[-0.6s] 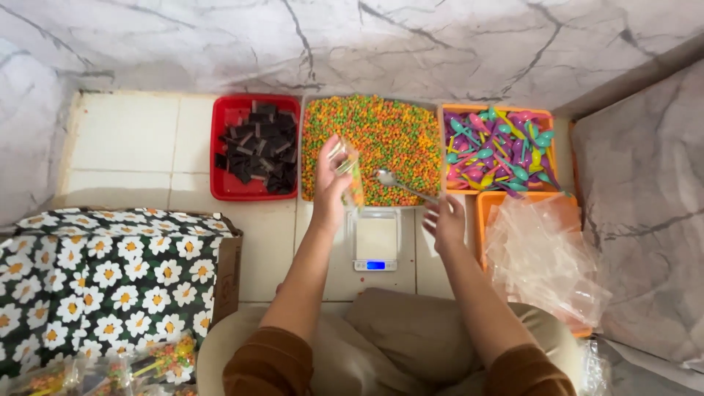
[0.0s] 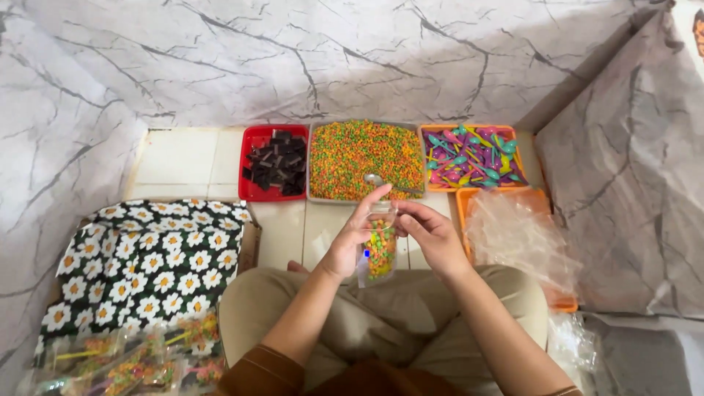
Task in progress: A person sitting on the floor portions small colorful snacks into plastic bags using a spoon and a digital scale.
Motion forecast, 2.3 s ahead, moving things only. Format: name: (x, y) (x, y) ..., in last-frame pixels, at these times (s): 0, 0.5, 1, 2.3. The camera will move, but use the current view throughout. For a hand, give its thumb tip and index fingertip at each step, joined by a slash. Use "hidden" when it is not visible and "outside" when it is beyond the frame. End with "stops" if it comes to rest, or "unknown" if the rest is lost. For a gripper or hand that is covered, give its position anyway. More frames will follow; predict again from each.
clear plastic bag of colorful snacks: (380, 244) (390, 293) (403, 281) (359, 219)
left hand: (374, 241)/(388, 187) (382, 286)/(396, 226) (389, 257)/(385, 250) (312, 212)/(304, 203)
right hand: (403, 218)/(394, 204) (386, 274)/(387, 269) (422, 267)/(427, 251) (423, 271)/(416, 262)

